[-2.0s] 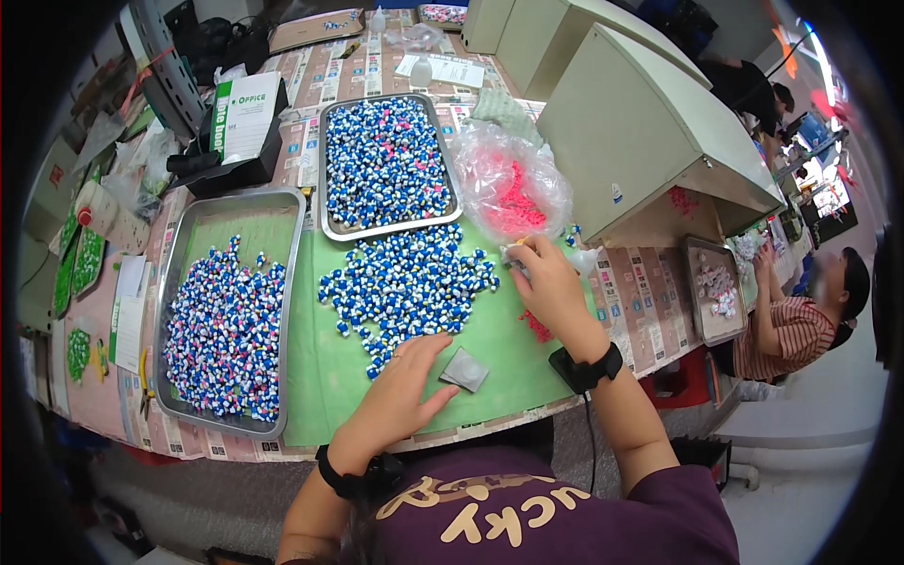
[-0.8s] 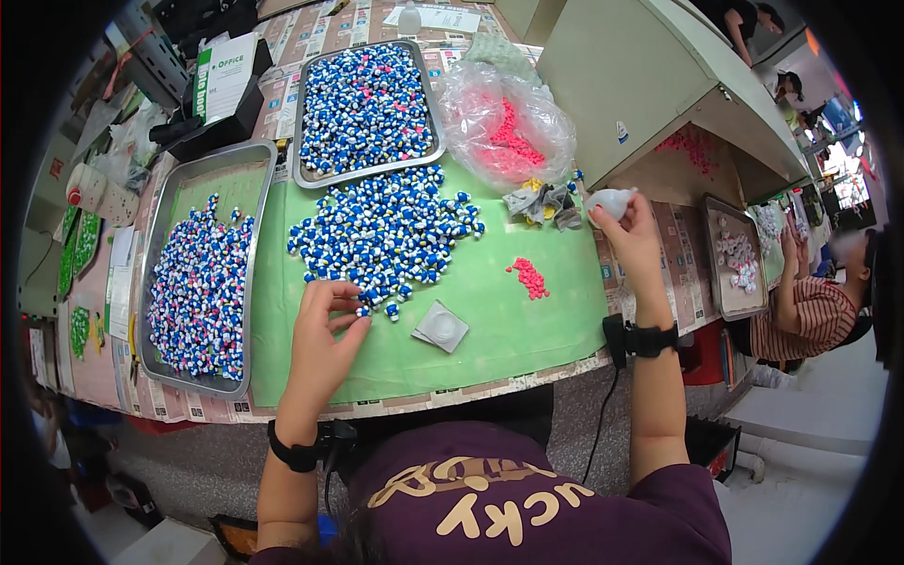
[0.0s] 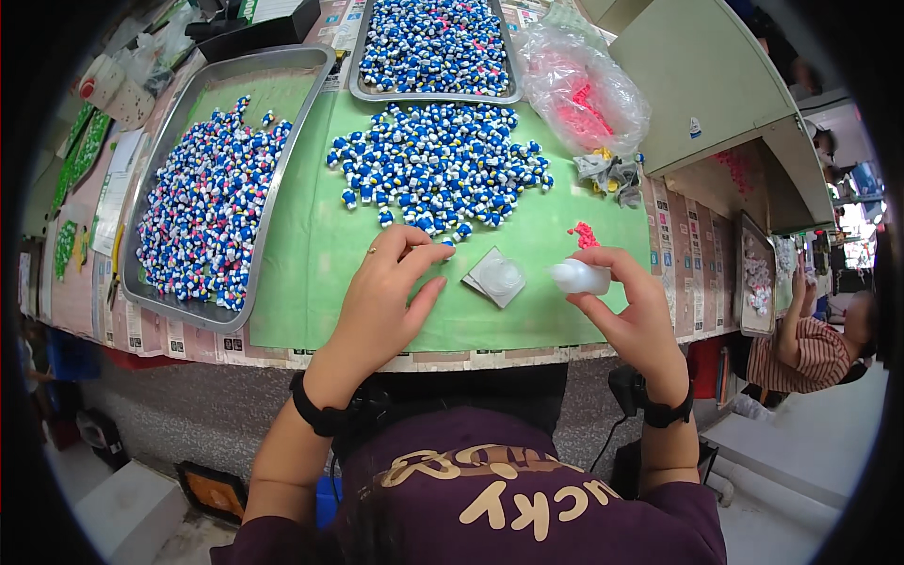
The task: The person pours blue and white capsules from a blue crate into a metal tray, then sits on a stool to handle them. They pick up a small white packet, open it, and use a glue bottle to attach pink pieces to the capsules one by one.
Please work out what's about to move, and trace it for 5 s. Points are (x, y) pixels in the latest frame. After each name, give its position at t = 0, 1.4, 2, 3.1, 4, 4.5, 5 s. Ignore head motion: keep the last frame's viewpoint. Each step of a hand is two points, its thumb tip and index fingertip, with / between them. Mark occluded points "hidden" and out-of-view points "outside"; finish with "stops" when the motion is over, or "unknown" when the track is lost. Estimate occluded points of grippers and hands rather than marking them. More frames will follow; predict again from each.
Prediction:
white glue bottle: (579, 277) (582, 268) (572, 263) (577, 267) (627, 223) (596, 187) (601, 179)
blue and white capsule: (446, 250) (446, 250) (446, 250) (446, 250) (446, 250) (443, 257) (437, 204)
left hand: (437, 282)/(445, 253) (422, 261)/(422, 237) (425, 266)/(426, 243) (427, 268)/(428, 250) (450, 271)/(451, 247) (443, 271)/(453, 250) (433, 213)/(437, 189)
right hand: (576, 296)/(582, 259) (578, 287)/(583, 248) (590, 277)/(578, 244) (603, 276)/(575, 250) (617, 243)/(627, 205) (589, 199)/(601, 182) (611, 203)/(634, 191)

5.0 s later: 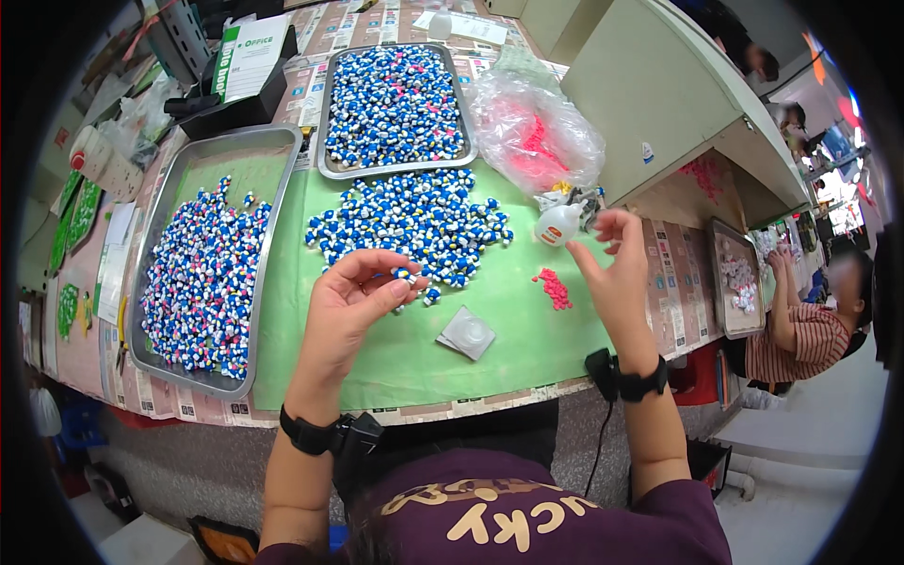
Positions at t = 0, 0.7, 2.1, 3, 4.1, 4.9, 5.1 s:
blue and white capsule: (405, 275) (394, 278) hidden (395, 280) (433, 302) (444, 318) (375, 317)
tiny pink piece: hidden hidden (502, 379) hidden (461, 314) (458, 324) hidden
left hand: (403, 283)/(405, 260) (390, 288)/(389, 265) (488, 381)/(493, 370) (396, 293)/(396, 263) (438, 326)/(430, 291) (449, 340)/(443, 316) (373, 329)/(356, 320)
right hand: (573, 244)/(594, 228) (550, 277)/(553, 275) (513, 381)/(552, 366) (511, 315)/(499, 317) (467, 320)/(518, 328) (460, 324)/(505, 324) (520, 293)/(571, 286)

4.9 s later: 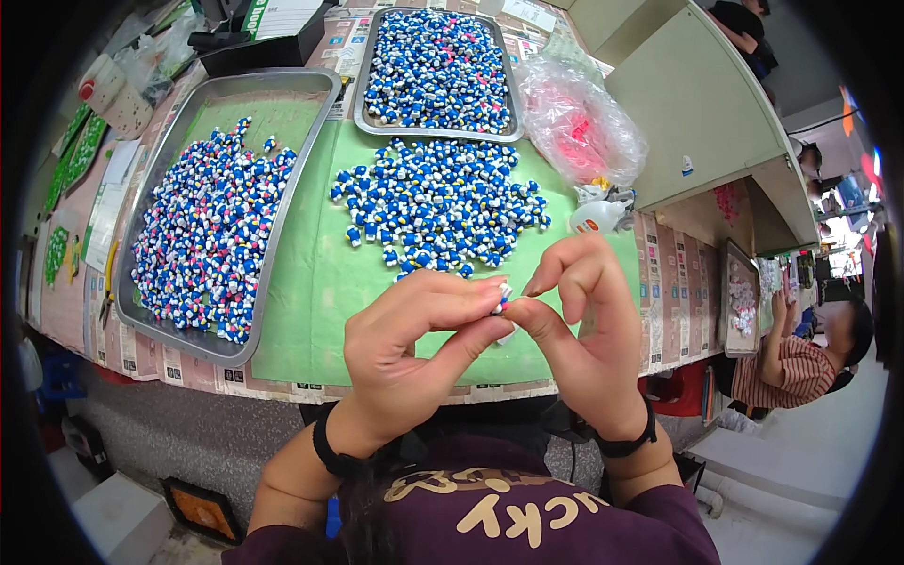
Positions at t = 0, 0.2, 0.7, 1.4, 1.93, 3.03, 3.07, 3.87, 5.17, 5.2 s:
blue and white capsule: (501, 298) (426, 288) hidden hidden hidden hidden hidden hidden hidden hidden
blue and white capsule: hidden hidden (401, 282) (401, 286) hidden (469, 316) (458, 315) (461, 299) (268, 243) (245, 241)
left hand: (492, 322)/(496, 296) (412, 302)/(399, 290) (247, 270)/(229, 248) (410, 295)/(410, 278) (523, 353)/(530, 338) (463, 330)/(482, 301) (455, 329)/(472, 297) (451, 319)/(459, 280) (285, 270)/(265, 253) (257, 263)/(237, 246)
right hand: (510, 306)/(562, 312) (570, 282)/(621, 282) (585, 270)/(589, 266) (581, 274)/(587, 272) (544, 372)/(558, 366) (557, 334)/(562, 328) (555, 332)/(559, 326) (536, 310)/(560, 318) (660, 277)/(698, 271) (678, 270)/(709, 266)

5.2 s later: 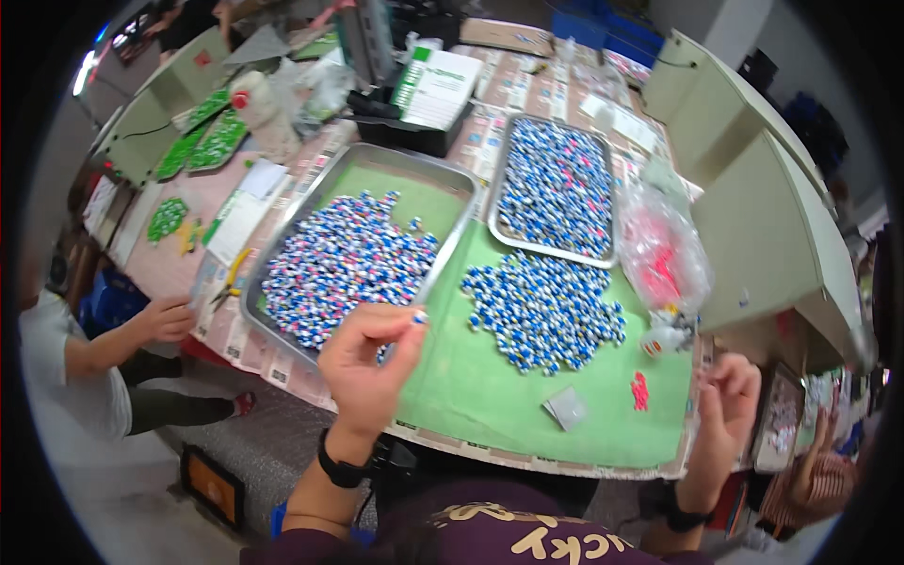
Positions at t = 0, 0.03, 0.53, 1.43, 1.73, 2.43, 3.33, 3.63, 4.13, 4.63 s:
blue and white capsule: (418, 316) (397, 307) hidden hidden hidden hidden hidden hidden hidden hidden
left hand: (426, 338)/(415, 323) (401, 326)/(390, 309) (210, 99)/(216, 76) unknown
right hand: (690, 393)/(720, 391) (706, 389)/(732, 387) (841, 359)/(851, 366) (701, 388)/(701, 387) (698, 305)/(696, 303) (668, 249)/(662, 244) (688, 377)/(682, 371) (698, 371)/(697, 369) (678, 390)/(676, 385) (672, 466)/(675, 463)

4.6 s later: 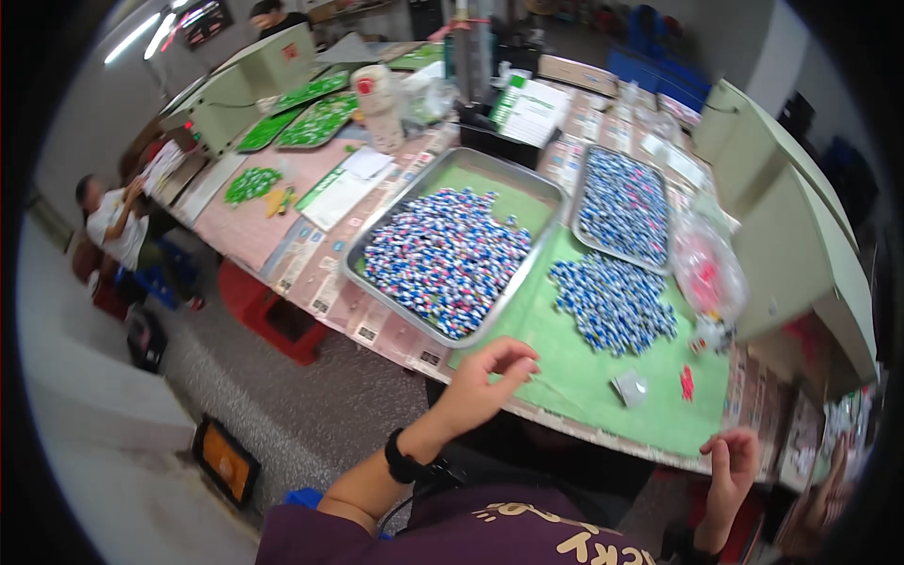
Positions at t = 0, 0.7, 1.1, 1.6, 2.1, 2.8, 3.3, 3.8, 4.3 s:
blue and white capsule: hidden hidden (559, 306) (556, 324) (592, 387) hidden hidden hidden (609, 373)
left hand: (529, 366)/(534, 359) (549, 308)/(547, 288) (556, 313)/(549, 301) (556, 334)/(567, 315) (594, 394)/(592, 378) (636, 416)/(642, 412) (633, 402)/(639, 406) (634, 399)/(637, 404) (606, 382)/(618, 361)
right hand: (719, 440)/(722, 438) (700, 404)/(705, 402) (686, 403)/(692, 397) (687, 403)/(692, 396) (687, 403)/(690, 398) (648, 433)/(655, 421) (639, 417)/(660, 414) (642, 416)/(659, 412) (668, 386)/(668, 380)

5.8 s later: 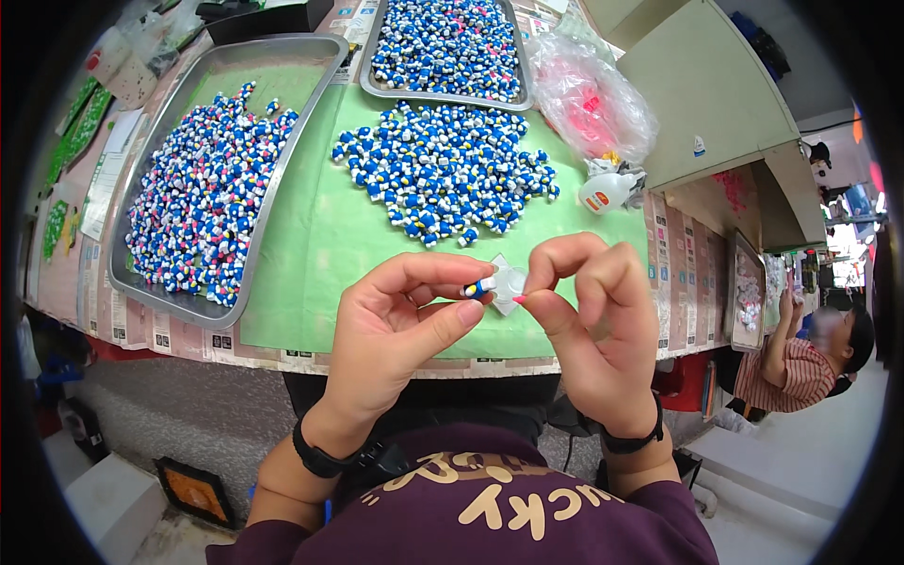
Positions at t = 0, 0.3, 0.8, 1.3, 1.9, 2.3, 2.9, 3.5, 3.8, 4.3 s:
blue and white capsule: (479, 288) (478, 291) (478, 282) (477, 278) (493, 302) (178, 239) hidden hidden hidden hidden
blue and white capsule: hidden hidden hidden hidden hidden hidden (429, 239) (402, 270) (400, 275) hidden
tiny pink piece: (518, 299) (533, 316) (493, 300) (479, 288) (485, 315) hidden hidden hidden hidden hidden
left hand: (474, 308)/(472, 264) (470, 315)/(476, 274) (468, 306)/(465, 265) (465, 305)/(462, 275) (466, 324)/(460, 303) (179, 251)/(166, 238) (436, 257)/(430, 239) (407, 285)/(409, 262) (400, 291)/(400, 271) (494, 344)/(517, 321)
right hand: (523, 304)/(582, 307) (539, 311)/(593, 325) (500, 298)/(542, 313) (486, 291)/(532, 305) (503, 318)/(558, 291) (660, 258)/(678, 257) (622, 289)/(627, 279) (606, 281)/(612, 277) (606, 285)/(613, 278) (566, 350)/(612, 357)

